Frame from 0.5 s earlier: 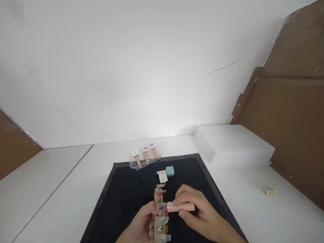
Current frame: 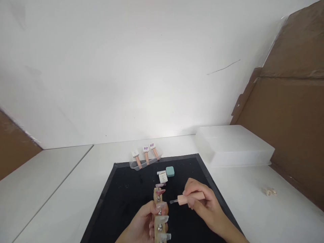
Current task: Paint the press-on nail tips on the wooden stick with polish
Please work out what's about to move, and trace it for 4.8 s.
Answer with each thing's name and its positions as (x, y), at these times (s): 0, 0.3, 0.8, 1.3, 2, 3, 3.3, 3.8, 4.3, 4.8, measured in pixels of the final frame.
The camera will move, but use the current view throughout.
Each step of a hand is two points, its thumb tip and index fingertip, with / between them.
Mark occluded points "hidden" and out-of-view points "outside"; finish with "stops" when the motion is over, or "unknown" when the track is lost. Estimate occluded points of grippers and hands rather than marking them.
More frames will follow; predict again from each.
wooden stick with press-on nail tips: (160, 215) (161, 217) (164, 213) (165, 216) (163, 211) (160, 204) (158, 197) (148, 187) (141, 181) (138, 178)
pink nail polish brush cap: (190, 198) (187, 195) (186, 199) (189, 187) (190, 182) (188, 176) (187, 176) (185, 183) (184, 186) (181, 171)
left hand: (160, 210)/(157, 215) (163, 211)/(161, 215) (170, 206)/(167, 210) (171, 213)/(169, 215) (166, 207)/(170, 209) (164, 202)/(166, 203) (163, 196)/(163, 192) (151, 183)/(154, 182) (146, 178)/(147, 176) (142, 175)/(143, 173)
right hand: (187, 196)/(184, 199) (185, 192)/(180, 194) (182, 201)/(179, 200) (184, 185)/(185, 187) (186, 178)/(185, 179) (188, 173)/(184, 175) (186, 175)/(182, 175) (187, 183)/(181, 179) (185, 184)/(182, 186) (180, 183)/(177, 166)

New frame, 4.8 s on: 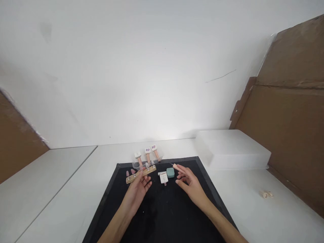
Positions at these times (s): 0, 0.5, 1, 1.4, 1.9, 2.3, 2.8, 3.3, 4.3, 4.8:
wooden stick with press-on nail tips: (141, 174) (133, 174) (133, 175) (133, 174) (132, 175) (134, 176) (136, 176) stops
pink nail polish brush cap: (178, 169) (163, 169) (170, 163) (170, 163) (162, 174) (169, 171) (178, 199) (176, 196) (174, 197) (177, 194)
left hand: (144, 171)/(145, 170) (136, 169)/(137, 169) (134, 170)/(136, 169) (135, 171)/(137, 169) (134, 171)/(137, 169) (136, 173)/(139, 170) (139, 172)/(141, 171) stops
right hand: (177, 179)/(175, 165) (166, 184)/(158, 166) (168, 173)/(167, 159) (169, 175)/(168, 160) (161, 190)/(159, 172) (170, 175)/(166, 168) (182, 202)/(174, 198) (179, 199)/(170, 194) (177, 201)/(169, 197) (180, 195)/(175, 194)

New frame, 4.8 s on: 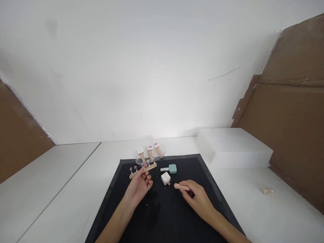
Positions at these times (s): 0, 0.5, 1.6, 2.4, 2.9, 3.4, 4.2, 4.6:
wooden stick with press-on nail tips: (143, 170) (144, 170) (145, 171) (148, 173) (152, 186) (160, 189) (161, 188) (151, 174)
pink nail polish brush cap: (181, 187) (177, 189) (181, 184) (185, 175) (179, 173) (182, 183) (184, 175) (181, 178)
left hand: (144, 167)/(147, 165) (145, 167)/(148, 165) (146, 168)/(148, 166) (149, 170)/(148, 174) (159, 187)/(158, 183) (169, 193)/(166, 190) (170, 193)/(167, 188) (157, 174)/(155, 171)
right hand: (183, 188)/(178, 187) (181, 193)/(173, 189) (181, 183)/(179, 185) (186, 171)/(183, 174) (183, 170)/(180, 171) (182, 183)/(180, 183) (183, 174)/(183, 175) (179, 178)/(182, 181)

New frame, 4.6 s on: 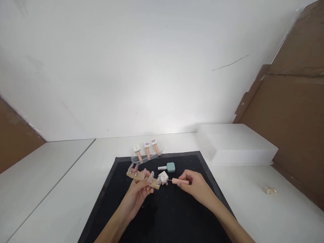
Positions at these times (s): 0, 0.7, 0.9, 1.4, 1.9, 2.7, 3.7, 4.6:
pink nail polish brush cap: (179, 182) (177, 189) (177, 189) (174, 190) (174, 189) (178, 188) (174, 191) (175, 190)
right hand: (178, 181)/(181, 185) (175, 187)/(184, 191) (175, 186)/(184, 191) (177, 192)/(185, 195) (171, 186)/(174, 194) (180, 184)/(179, 191) (171, 187)/(180, 192) (177, 186)/(177, 190)

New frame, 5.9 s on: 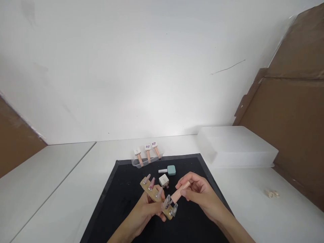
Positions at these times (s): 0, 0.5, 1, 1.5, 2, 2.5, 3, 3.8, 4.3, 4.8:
wooden stick with press-on nail tips: (157, 199) (157, 199) (155, 197) (154, 196) (148, 190) (146, 187) (148, 187) (147, 187) (147, 187) (150, 192)
left hand: (168, 204)/(164, 198) (168, 206)/(163, 200) (165, 202)/(161, 197) (162, 198)/(158, 195) (156, 190)/(153, 189) (154, 187)/(152, 185) (156, 187)/(153, 185) (156, 188)/(153, 186) (156, 188)/(153, 185) (160, 194)/(156, 192)
right hand: (180, 189)/(181, 187) (181, 187)/(182, 187) (183, 189)/(187, 190) (182, 189)/(188, 195) (182, 186)/(186, 188) (177, 191)/(188, 195) (179, 192)/(186, 197) (177, 191)/(181, 192) (180, 191)/(185, 191) (180, 189)/(184, 186)

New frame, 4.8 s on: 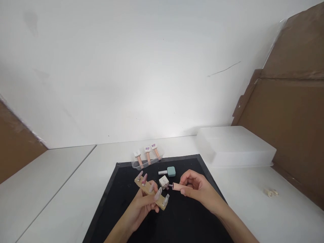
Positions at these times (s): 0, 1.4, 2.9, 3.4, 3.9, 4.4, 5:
wooden stick with press-on nail tips: (151, 192) (155, 199) (159, 201) (159, 198) (160, 200) (160, 200) (157, 199)
left hand: (160, 194)/(157, 192) (167, 204)/(162, 200) (171, 206)/(165, 202) (171, 203)/(165, 201) (173, 205)/(167, 202) (172, 203)/(166, 202) (170, 203)/(164, 200)
right hand: (180, 189)/(184, 185) (182, 190)/(184, 185) (183, 183)/(182, 179) (181, 186)/(180, 181) (181, 186)/(180, 181) (179, 190)/(178, 185) (185, 182)/(185, 175)

